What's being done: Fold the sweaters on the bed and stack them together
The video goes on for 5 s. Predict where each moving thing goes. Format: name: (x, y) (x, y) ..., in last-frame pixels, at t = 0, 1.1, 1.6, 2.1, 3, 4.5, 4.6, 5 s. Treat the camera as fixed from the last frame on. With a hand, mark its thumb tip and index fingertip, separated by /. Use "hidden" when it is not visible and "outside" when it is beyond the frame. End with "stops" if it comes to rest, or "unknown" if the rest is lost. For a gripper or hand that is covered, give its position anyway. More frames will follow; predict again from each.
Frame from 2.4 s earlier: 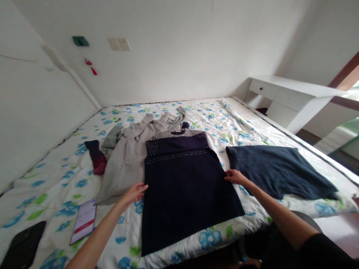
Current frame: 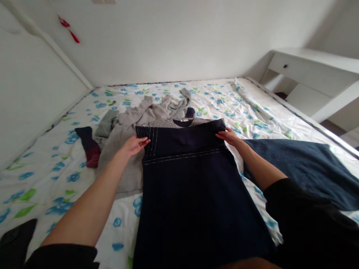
navy sweater with speckled gray top: (194, 179) (197, 222) (198, 218) (198, 221) (200, 222) (196, 214) (194, 214) (192, 181)
right hand: (215, 134)/(220, 130) (244, 187)/(242, 174) (242, 196)/(240, 188) (242, 200)/(239, 190) outside/(230, 261) (229, 173)/(232, 172) (226, 175)/(228, 171) (230, 153)/(232, 148)

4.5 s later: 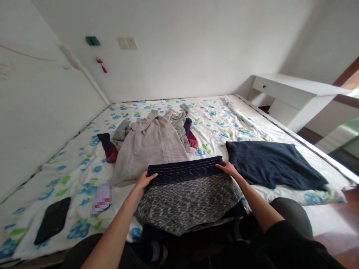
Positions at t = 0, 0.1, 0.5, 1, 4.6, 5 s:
navy sweater with speckled gray top: (190, 194) (189, 194) (187, 170) (187, 172) (269, 161) (274, 164)
left hand: (160, 174)/(155, 173) (160, 175)/(157, 173) (154, 155)/(148, 151) (147, 177)/(148, 178) (208, 175)/(203, 174) (142, 179)/(141, 181)
right hand: (217, 165)/(219, 166) (214, 167)/(217, 165) (216, 150)/(219, 146) (223, 167)/(225, 167) (314, 174)/(321, 173) (258, 174)/(256, 172)

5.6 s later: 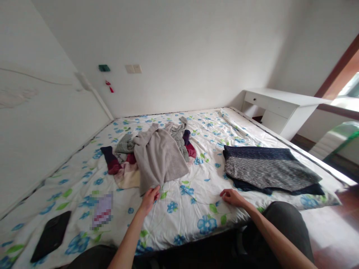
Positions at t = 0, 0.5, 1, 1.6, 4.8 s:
light gray ribbed sweater: (159, 158) (195, 199) (195, 207) (180, 212) (194, 193)
left hand: (161, 186)/(156, 194) outside (174, 197)/(169, 190) (141, 199)/(140, 197) (115, 185)/(117, 181)
right hand: (224, 200)/(220, 199) (213, 195)/(212, 197) unknown

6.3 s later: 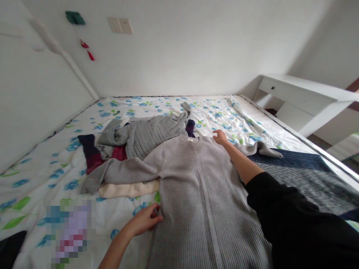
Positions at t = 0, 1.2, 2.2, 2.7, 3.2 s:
light gray ribbed sweater: (201, 193) (202, 193) (206, 200) stops
left hand: (162, 217)/(160, 213) (166, 214)/(166, 199) (168, 235)/(168, 226) (157, 246)/(158, 242) (164, 253)/(167, 243)

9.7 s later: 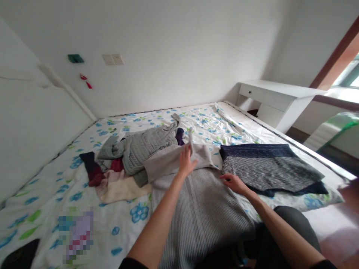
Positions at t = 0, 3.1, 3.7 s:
light gray ribbed sweater: (197, 198) (186, 202) (184, 194)
left hand: (197, 158)/(192, 149) (139, 226)/(138, 227) (150, 157)/(144, 157)
right hand: (225, 182)/(220, 179) (226, 210)/(233, 207) (224, 193)/(228, 193)

